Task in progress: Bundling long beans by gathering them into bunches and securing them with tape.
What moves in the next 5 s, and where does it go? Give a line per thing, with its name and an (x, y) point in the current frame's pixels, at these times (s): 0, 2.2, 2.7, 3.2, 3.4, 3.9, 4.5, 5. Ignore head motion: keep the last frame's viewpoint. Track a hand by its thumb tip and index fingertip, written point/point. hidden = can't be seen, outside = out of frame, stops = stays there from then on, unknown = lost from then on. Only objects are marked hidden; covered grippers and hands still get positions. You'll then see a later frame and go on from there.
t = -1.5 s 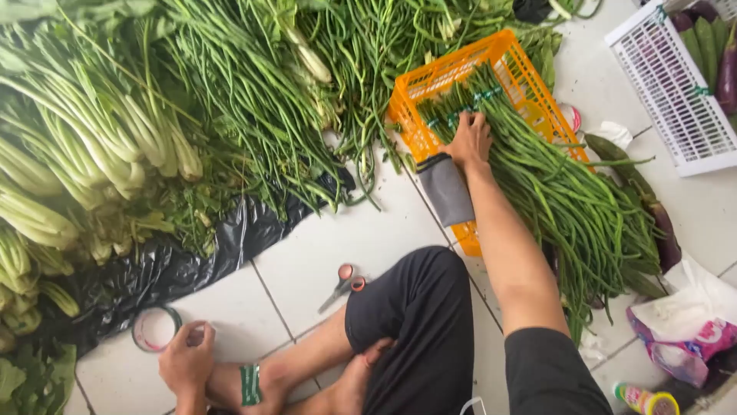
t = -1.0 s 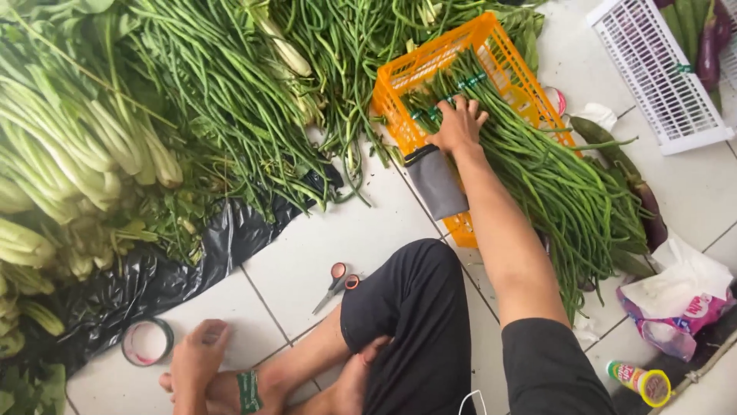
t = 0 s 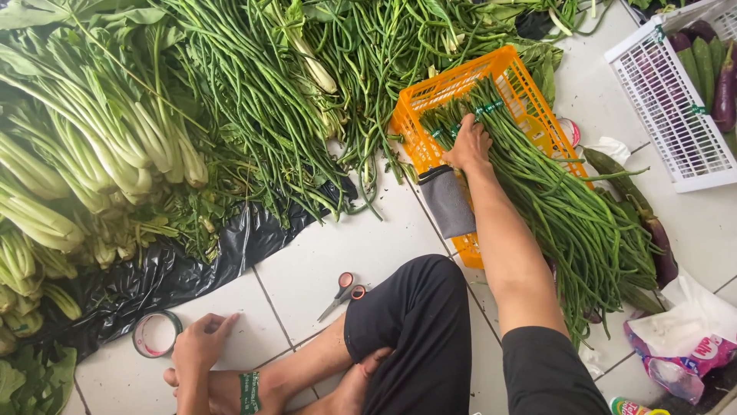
bunch of taped long beans: (532, 194) hidden hidden (359, 141) (295, 197) (279, 257) (283, 268) (283, 268)
small scissors: (344, 294) (344, 294) (344, 294) (344, 294) (344, 294) (344, 294) (324, 302) (327, 297)
left hand: (235, 316)/(224, 331) (219, 326)/(214, 324) (220, 334)/(214, 333) (213, 333)/(209, 332) (171, 334)/(164, 323) (212, 331)/(183, 325) (224, 327)/(185, 297) (221, 331)/(186, 298)

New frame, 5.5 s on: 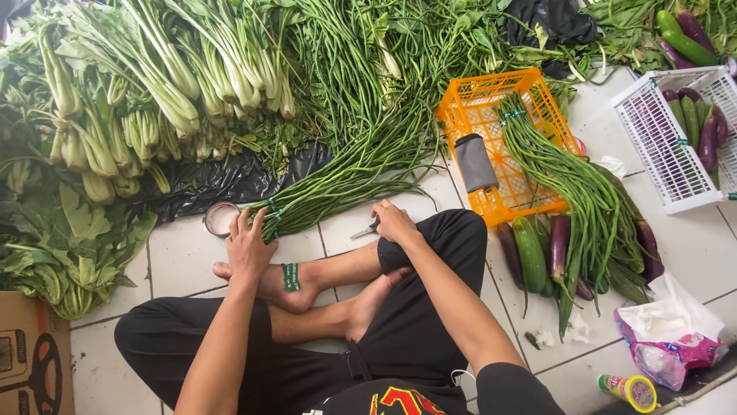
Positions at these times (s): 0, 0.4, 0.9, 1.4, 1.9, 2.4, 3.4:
small scissors: (370, 228) (366, 223) (363, 220) (369, 221) (370, 216) (375, 209) (369, 206)
left hand: (275, 246)/(262, 210) (274, 244)/(257, 211) (285, 240)/(271, 223) (265, 251)/(253, 249) (259, 257)/(248, 257) (257, 261)/(252, 261) (301, 249)/(286, 217)
right hand: (382, 226)/(375, 219) (378, 226)/(371, 217) (376, 226)/(370, 217) (384, 220)/(378, 210) (382, 221)/(375, 210) (382, 217)/(375, 203) (373, 214)/(372, 192)

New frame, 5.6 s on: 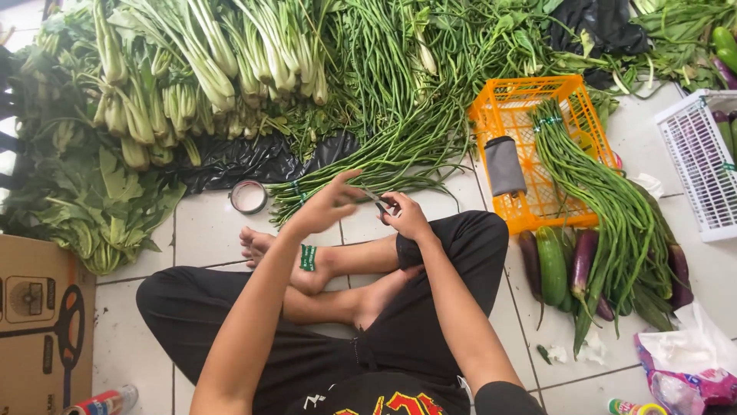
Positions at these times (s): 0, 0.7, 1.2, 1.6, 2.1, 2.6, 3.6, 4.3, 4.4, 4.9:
bunch of taped long beans: (378, 161) (378, 161) (378, 161) (378, 161) (378, 161) (368, 179) (364, 184) (361, 179) stops
small scissors: (382, 204) (377, 201) (372, 209) (375, 215) (374, 214) (355, 223) (357, 224) (355, 220) (352, 220) (337, 215)
left hand: (355, 214)/(361, 177) (293, 203)/(299, 204) (292, 190)/(292, 187) (290, 178)/(293, 181) (292, 194)/(274, 200) (300, 218)/(297, 209) (298, 222)/(296, 214) (289, 213)/(291, 209) (286, 213)/(286, 211) (290, 216)/(292, 215)
right hand: (382, 218)/(380, 197) (378, 216)/(377, 196) (373, 225)/(371, 206) (375, 232)/(373, 215) (375, 229)/(373, 210) (358, 234)/(355, 213) (363, 237)/(357, 224) (359, 231)/(353, 217) (359, 231)/(351, 216) (347, 227)/(339, 210)

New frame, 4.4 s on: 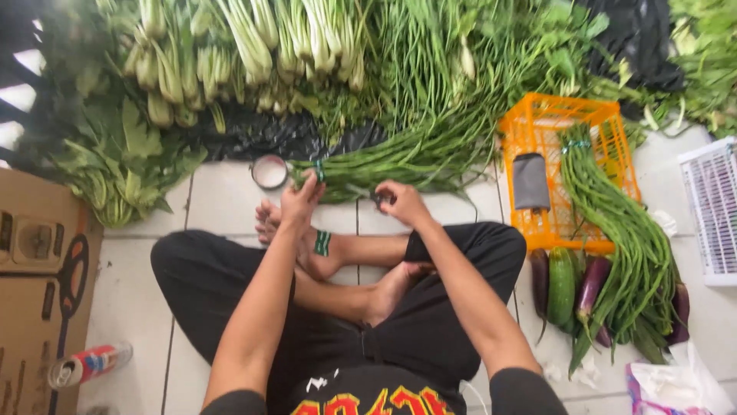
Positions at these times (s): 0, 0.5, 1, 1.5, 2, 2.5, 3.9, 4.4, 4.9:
small scissors: (378, 197) (363, 190) (356, 186) (355, 190) (353, 201) (355, 208) (369, 210) (350, 196) (340, 207)
green printed tape strip: (321, 179) (321, 179) (321, 179) (321, 179) hidden hidden (326, 213) (333, 218) (329, 228)
left hand: (314, 178)/(313, 177) (318, 181)/(319, 181) (318, 182)/(322, 183) (316, 181)/(324, 184) (319, 179)/(320, 185) (325, 181)/(322, 185) (327, 226)/(324, 219) (335, 232)/(330, 216) (331, 241)/(323, 236)
right hand: (382, 209)/(377, 193) (371, 203)/(366, 185) (366, 196)/(360, 179) (366, 197)/(362, 184) (364, 209)/(362, 196) (365, 215)/(363, 204) (382, 219)/(378, 209) (339, 212)/(342, 203) (332, 224)/(336, 210)

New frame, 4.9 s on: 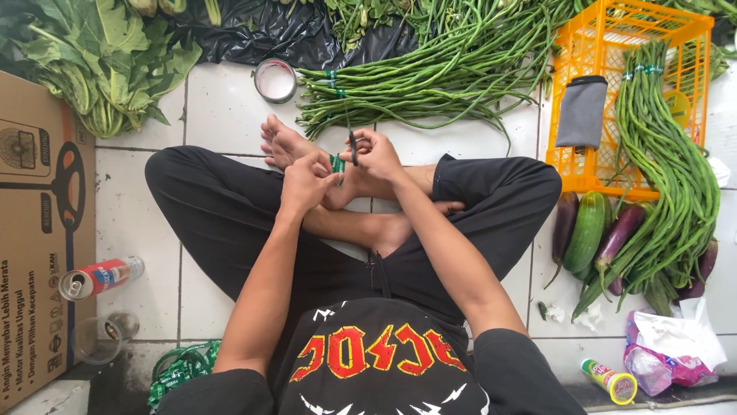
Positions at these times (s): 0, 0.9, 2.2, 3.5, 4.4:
small scissors: (351, 139) (350, 145) (343, 155) (353, 158) (375, 148)
left hand: (339, 179)/(330, 172) (333, 181)/(324, 175) (335, 165)/(323, 164) (333, 158)/(322, 157) (330, 159)/(322, 155)
right hand: (341, 159)/(346, 142) (340, 161)/(345, 146) (345, 171)/(346, 155) (345, 170)/(348, 156) (353, 154)/(363, 147)

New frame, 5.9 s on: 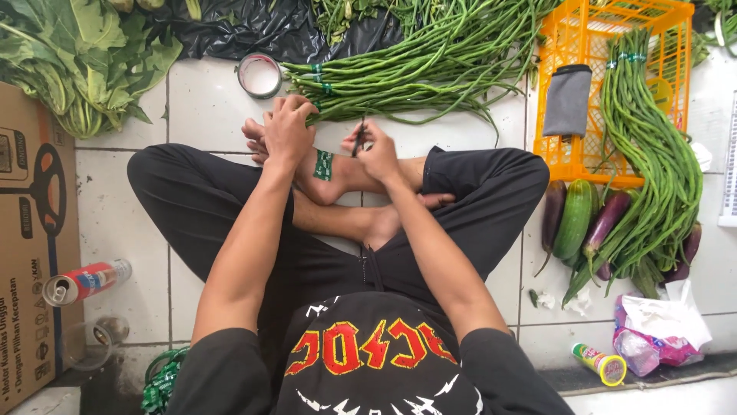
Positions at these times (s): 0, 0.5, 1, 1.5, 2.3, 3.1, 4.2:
bunch of taped long beans: (409, 75) (409, 75) (416, 78) (415, 82) (423, 87) (413, 83) (412, 86)
small scissors: (360, 138) (354, 125) (351, 123) (357, 137) (362, 129) (351, 138) (354, 137)
left hand: (312, 129)/(313, 114) (320, 137)/(315, 132) (320, 132)/(315, 129) (309, 132)/(311, 121) (324, 127)/(306, 103) (312, 112)/(305, 106) (311, 112)/(310, 113)
right hand: (340, 144)/(353, 134) (346, 133)/(353, 119) (345, 129)/(351, 117) (353, 145)/(358, 132) (357, 145)/(368, 128) (355, 151)/(364, 136) (357, 152)/(366, 137)

